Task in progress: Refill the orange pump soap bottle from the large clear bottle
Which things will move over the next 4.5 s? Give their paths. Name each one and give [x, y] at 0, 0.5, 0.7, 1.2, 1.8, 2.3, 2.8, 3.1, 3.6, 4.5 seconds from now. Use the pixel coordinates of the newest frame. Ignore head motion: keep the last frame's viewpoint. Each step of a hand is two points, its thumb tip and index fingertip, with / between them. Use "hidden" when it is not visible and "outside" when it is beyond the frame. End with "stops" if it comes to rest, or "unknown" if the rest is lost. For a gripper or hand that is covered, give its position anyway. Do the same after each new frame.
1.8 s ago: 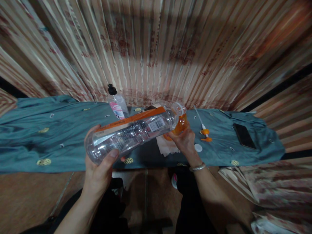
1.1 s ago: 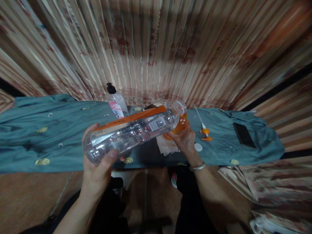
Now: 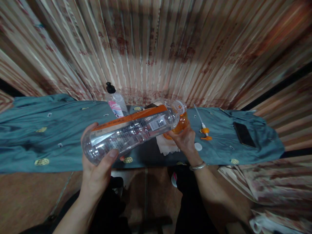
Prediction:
left hand: [120, 148]/[104, 128] [119, 148]/[100, 127] [119, 148]/[99, 125] [119, 147]/[101, 128] [121, 149]/[106, 131] [123, 148]/[98, 120] [122, 149]/[92, 117] [123, 148]/[93, 115] [123, 148]/[98, 119] [124, 147]/[98, 118]

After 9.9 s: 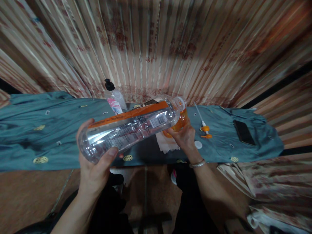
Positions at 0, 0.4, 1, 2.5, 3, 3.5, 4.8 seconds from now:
left hand: [117, 148]/[94, 121] [116, 147]/[94, 121] [116, 148]/[93, 122] [119, 144]/[100, 122] [121, 142]/[102, 122] [122, 144]/[101, 122] [120, 147]/[96, 117]

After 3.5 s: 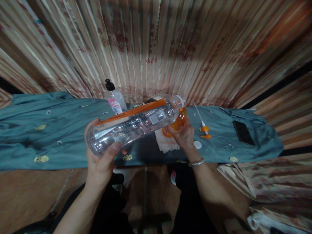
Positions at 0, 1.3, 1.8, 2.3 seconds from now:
left hand: [122, 143]/[102, 121] [121, 146]/[97, 116] unknown

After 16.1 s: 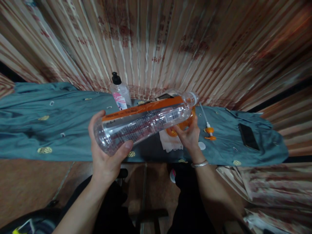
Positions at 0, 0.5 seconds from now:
left hand: [133, 145]/[104, 112] [133, 138]/[105, 114]

